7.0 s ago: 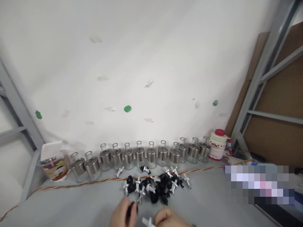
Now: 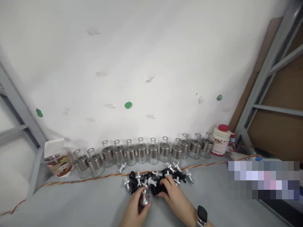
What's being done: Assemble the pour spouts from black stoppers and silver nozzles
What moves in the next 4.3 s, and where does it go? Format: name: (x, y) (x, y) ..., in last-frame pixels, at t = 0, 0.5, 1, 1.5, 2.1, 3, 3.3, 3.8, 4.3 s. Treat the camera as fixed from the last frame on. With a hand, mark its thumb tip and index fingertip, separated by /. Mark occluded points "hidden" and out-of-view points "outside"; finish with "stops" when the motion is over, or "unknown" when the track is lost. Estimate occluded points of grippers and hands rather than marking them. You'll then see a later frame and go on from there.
silver nozzle: (145, 198) (141, 190) hidden hidden (144, 202) stops
black stopper: (142, 202) (143, 201) (145, 199) (146, 204) (148, 209) stops
left hand: (147, 203)/(146, 189) (144, 192)/(141, 179) (147, 187)/(152, 189) (156, 218)/(159, 197) outside outside outside outside outside
right hand: (163, 191)/(159, 185) (164, 184)/(159, 177) (159, 191)/(154, 185) (153, 200)/(150, 194) (151, 199)/(150, 199) (152, 202)/(150, 199) (152, 201)/(150, 199) (152, 201)/(149, 200) (151, 204)/(149, 201)

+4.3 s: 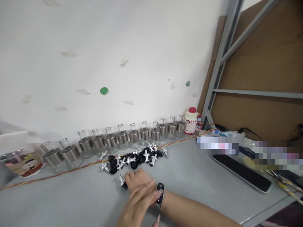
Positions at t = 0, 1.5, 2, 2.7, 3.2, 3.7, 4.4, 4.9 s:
silver nozzle: (121, 181) (121, 181) (121, 181) (123, 181) (127, 170) (135, 181) (135, 181) (133, 181)
black stopper: (125, 185) (125, 185) (125, 185) (123, 186) (126, 175) (132, 179) (131, 184) (130, 181)
left hand: (151, 214)/(158, 191) (153, 212)/(155, 184) (158, 216)/(160, 186) (126, 182)/(123, 178) (127, 178)/(127, 167) (126, 182)/(131, 177) (129, 191)/(132, 189) (128, 181)/(130, 186)
right hand: (130, 181)/(127, 180) (129, 186)/(127, 182) (130, 181)/(127, 181) (141, 161)/(138, 155) (133, 168)/(132, 170) (134, 168)/(134, 174) (134, 166)/(138, 178) (130, 167)/(134, 182)

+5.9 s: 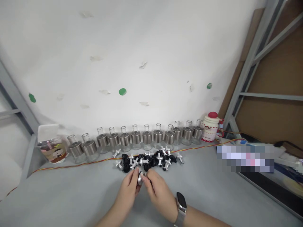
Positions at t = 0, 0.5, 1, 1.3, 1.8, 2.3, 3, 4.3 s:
silver nozzle: (141, 178) (145, 174) (149, 164) (142, 174) hidden hidden hidden hidden
black stopper: (139, 177) (138, 176) (133, 165) hidden hidden hidden hidden hidden
silver nozzle: hidden hidden hidden hidden hidden (141, 175) (136, 176) (144, 182)
black stopper: hidden hidden hidden hidden (148, 168) (148, 169) (149, 171) (145, 177)
left hand: (141, 168)/(141, 177) (131, 170)/(134, 175) (133, 169)/(133, 163) (140, 180)/(144, 170) (134, 174)/(139, 166) (143, 175)/(143, 164) (138, 166)/(140, 165) (146, 186)/(142, 168)
right hand: (143, 176)/(147, 186) (149, 166)/(153, 180) (149, 169)/(150, 174) (152, 174)/(145, 169) (162, 160)/(160, 159) (148, 182)/(143, 174) (150, 173)/(147, 170) (148, 175)/(143, 173)

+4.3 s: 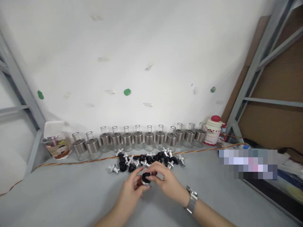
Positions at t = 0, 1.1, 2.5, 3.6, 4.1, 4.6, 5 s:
silver nozzle: (145, 182) (143, 182) (146, 191) (147, 190) (146, 189) (147, 195) (148, 195)
black stopper: (146, 177) (143, 176) (145, 186) (146, 184) (145, 183) (146, 190) (148, 190)
left hand: (147, 186)/(144, 168) (144, 183)/(145, 168) (146, 194)/(145, 187) (147, 191)/(144, 184) (146, 190)/(144, 183) (149, 195)/(145, 190) (150, 195)/(145, 193)
right hand: (149, 175)/(145, 173) (148, 182)/(147, 180) (147, 188)/(148, 186) (148, 189)/(146, 185) (149, 186)/(146, 181) (150, 193)/(149, 190) (151, 195)/(150, 193)

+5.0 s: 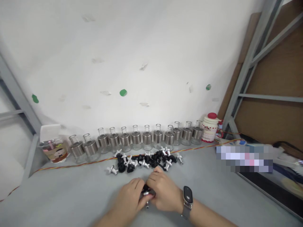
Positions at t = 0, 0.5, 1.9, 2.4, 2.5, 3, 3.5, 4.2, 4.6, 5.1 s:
silver nozzle: (147, 195) (145, 191) (145, 190) (141, 183) (141, 187) (139, 178) (141, 180) (144, 178) (144, 178) (141, 178)
left hand: (149, 194)/(144, 192) (147, 191)/(144, 189) (148, 189)/(143, 189) (143, 177)/(145, 169) (144, 176)/(147, 172) (140, 169)/(143, 170) (142, 169)/(145, 172) (142, 172)/(145, 171) (144, 178)/(146, 175) (139, 184)/(142, 174)
right hand: (150, 195)/(149, 192) (150, 190)/(148, 189) (151, 189)/(151, 193) (165, 160)/(160, 158) (165, 160)/(161, 160) (161, 160)/(159, 161) (158, 159)/(156, 157) (147, 170)/(147, 167) (146, 172)/(147, 169) (144, 179)/(144, 172)

